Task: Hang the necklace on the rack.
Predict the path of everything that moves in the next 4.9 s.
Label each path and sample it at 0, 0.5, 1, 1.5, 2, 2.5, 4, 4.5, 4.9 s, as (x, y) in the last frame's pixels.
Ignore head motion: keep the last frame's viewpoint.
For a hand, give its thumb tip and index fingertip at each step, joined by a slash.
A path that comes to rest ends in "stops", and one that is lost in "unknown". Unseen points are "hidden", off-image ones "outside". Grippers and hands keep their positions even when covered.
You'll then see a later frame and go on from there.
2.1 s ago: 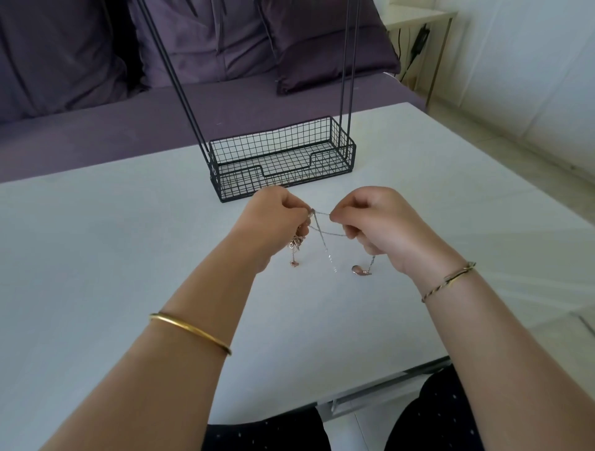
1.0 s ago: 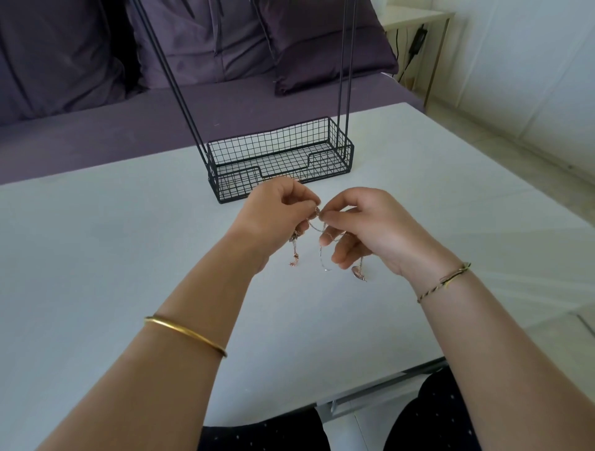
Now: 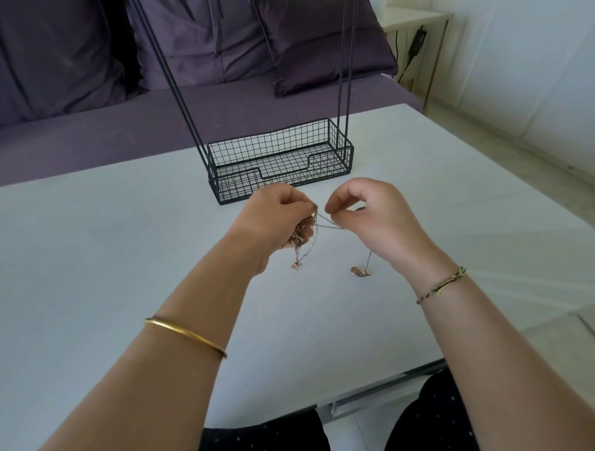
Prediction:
left hand: (309, 208)/(312, 209) (315, 209)/(316, 209) (311, 204)/(313, 206) (321, 209)/(330, 209) (311, 198)/(315, 203) (292, 192)/(306, 203) (298, 177)/(305, 183) (301, 186)/(311, 191) (301, 193)/(307, 197)
right hand: (335, 214)/(325, 209) (317, 206)/(321, 216) (330, 208)/(327, 215) (341, 199)/(338, 203) (343, 206)/(345, 208) (338, 221)/(323, 219) (346, 188)/(355, 190) (362, 178)/(370, 178) (366, 173)/(373, 170)

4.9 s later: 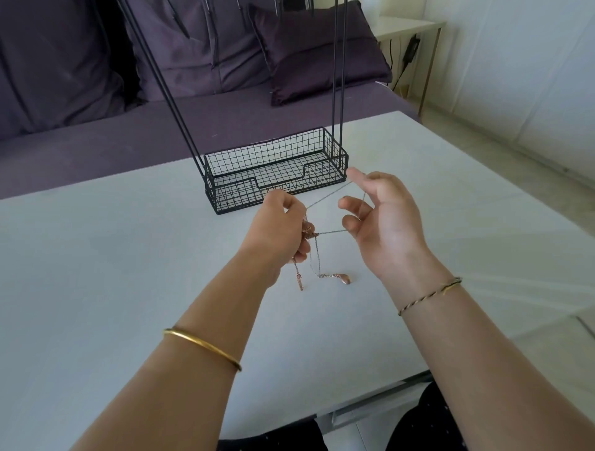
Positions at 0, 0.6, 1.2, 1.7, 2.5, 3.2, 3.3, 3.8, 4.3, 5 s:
tangled rose-gold chain necklace: (311, 232) (301, 241) (275, 231) (276, 233) (310, 248) (298, 242) (297, 242) (302, 231) (302, 230) (297, 240)
left hand: (296, 203)/(302, 207) (296, 225)/(301, 236) (259, 239)/(279, 222) (254, 230)/(272, 207) (306, 243)/(299, 240) (279, 222)/(287, 226) (279, 219)/(284, 223) (283, 211)/(285, 211) (288, 231)/(292, 230) (294, 224)/(295, 228)
right hand: (359, 183)/(365, 180) (367, 191)/(371, 179) (332, 218)/(322, 209) (292, 235)/(291, 238) (382, 197)/(374, 219) (386, 233)/(373, 228) (386, 235)/(366, 235) (349, 253)/(336, 236) (369, 242)/(353, 205) (390, 229)/(387, 239)

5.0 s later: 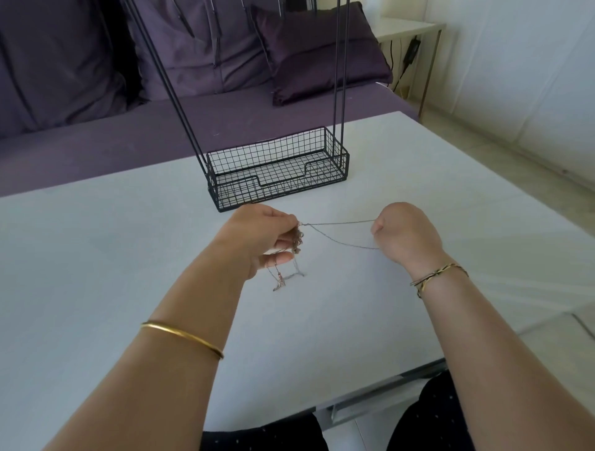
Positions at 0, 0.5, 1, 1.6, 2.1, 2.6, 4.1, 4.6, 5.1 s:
tangled rose-gold chain necklace: (298, 237) (308, 237) (315, 231) (308, 228) (324, 232) (316, 225) (340, 210) (351, 203) (341, 206)
left hand: (296, 220)/(297, 225) (315, 216)/(314, 218) (317, 216)/(314, 214) (295, 209)/(306, 208) (318, 220)/(320, 211) (301, 211)/(313, 199) (309, 217)/(313, 212) (284, 238)/(285, 239) (269, 217)/(277, 234)
right hand: (390, 227)/(387, 237) (323, 218)/(311, 217) (327, 211)/(328, 212) (334, 221)/(331, 230) (339, 202)/(339, 204) (323, 214)/(318, 217) (346, 198)/(344, 203) (361, 188)/(359, 194) (352, 194)/(350, 201)

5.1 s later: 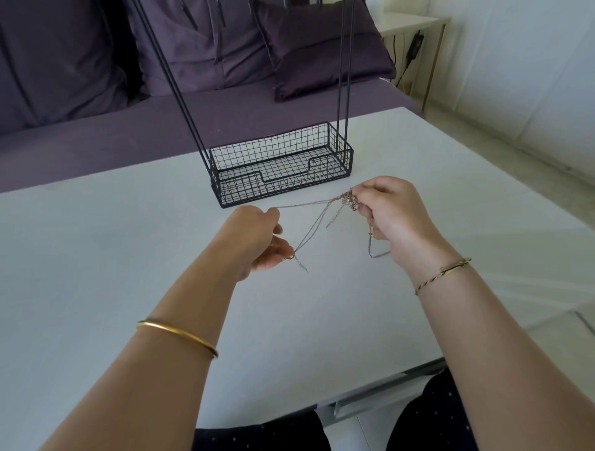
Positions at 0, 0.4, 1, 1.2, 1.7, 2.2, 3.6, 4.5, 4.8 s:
tangled rose-gold chain necklace: (346, 202) (333, 216) (320, 212) (322, 212) (318, 226) (316, 234) (341, 239) (339, 235) (338, 231)
left hand: (273, 213)/(281, 230) (241, 258)/(261, 257) (312, 224)/(316, 217) (322, 217)/(320, 214) (306, 225)/(310, 225) (306, 216)/(309, 226) (308, 208)/(311, 205) (320, 208)/(312, 206) (320, 211)/(316, 210)
right hand: (357, 190)/(355, 196) (341, 203)/(339, 211) (325, 201)/(318, 211) (324, 200)/(318, 208) (333, 204)/(331, 209) (316, 218)/(313, 217) (319, 220)/(322, 229) (322, 211)/(326, 226) (329, 210)/(330, 217)

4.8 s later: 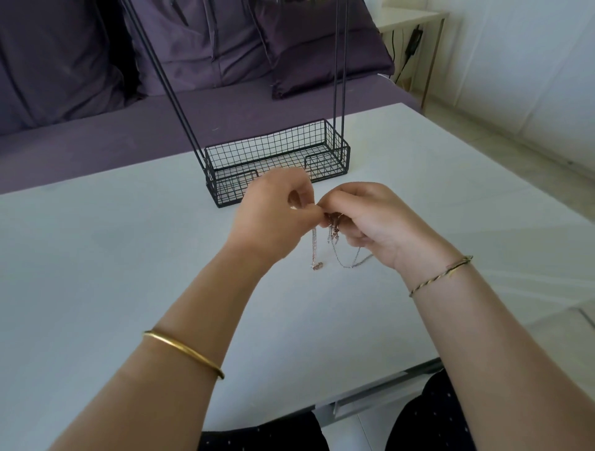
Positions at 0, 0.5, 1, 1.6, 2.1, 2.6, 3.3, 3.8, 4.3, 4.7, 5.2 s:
tangled rose-gold chain necklace: (334, 230) (330, 230) (325, 229) (325, 227) (318, 223) (324, 228) (330, 225) (332, 223) (329, 232) (335, 225) (333, 227)
left hand: (315, 209)/(310, 209) (313, 207)/(311, 206) (314, 199)/(311, 200) (299, 206)/(297, 205) (302, 211)/(299, 207) (304, 211)/(300, 209) (301, 206)/(308, 198) (316, 207)/(318, 210) (306, 205)/(309, 212) (313, 194)/(318, 194) (314, 195)/(317, 200)
right hand: (324, 209)/(325, 216) (323, 211)/(320, 211) (323, 206)/(331, 211) (309, 202)/(303, 197) (312, 198)/(313, 198) (317, 203)/(315, 206) (321, 198)/(321, 206) (321, 197)/(321, 203) (316, 209)/(315, 210) (322, 201)/(322, 212) (323, 202)/(323, 214)

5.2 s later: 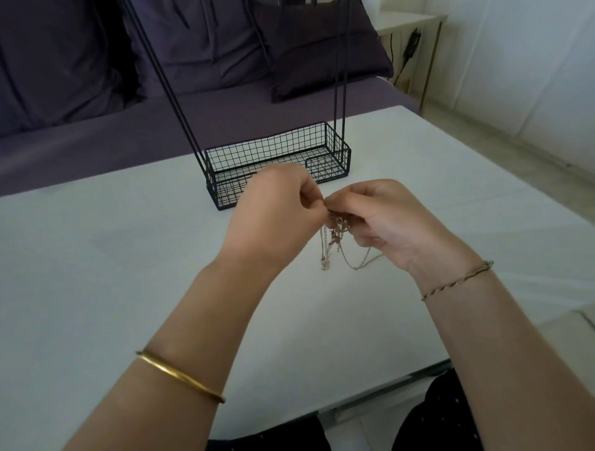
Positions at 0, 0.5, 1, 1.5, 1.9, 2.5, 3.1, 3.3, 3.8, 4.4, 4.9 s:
tangled rose-gold chain necklace: (336, 231) (338, 227) (352, 216) (366, 215) (366, 220) (354, 224) (353, 224) (356, 217) (357, 221) stops
left hand: (317, 198)/(320, 203) (320, 199)/(323, 205) (329, 195)/(331, 200) (353, 194)/(357, 196) (357, 209)/(361, 209) (351, 202)/(352, 211) (344, 199)/(347, 203) (344, 193)/(350, 200) (344, 193)/(350, 203) (341, 195)/(350, 196) (344, 197)/(348, 202)
right hand: (326, 205)/(326, 217) (332, 202)/(326, 206) (346, 189)/(341, 196) (363, 189)/(357, 195) (360, 194)/(359, 201) (363, 205)/(357, 214) (359, 201)/(360, 206) (359, 200)/(361, 205) (352, 201)/(354, 202) (353, 202)/(352, 206) (351, 201)/(352, 210)

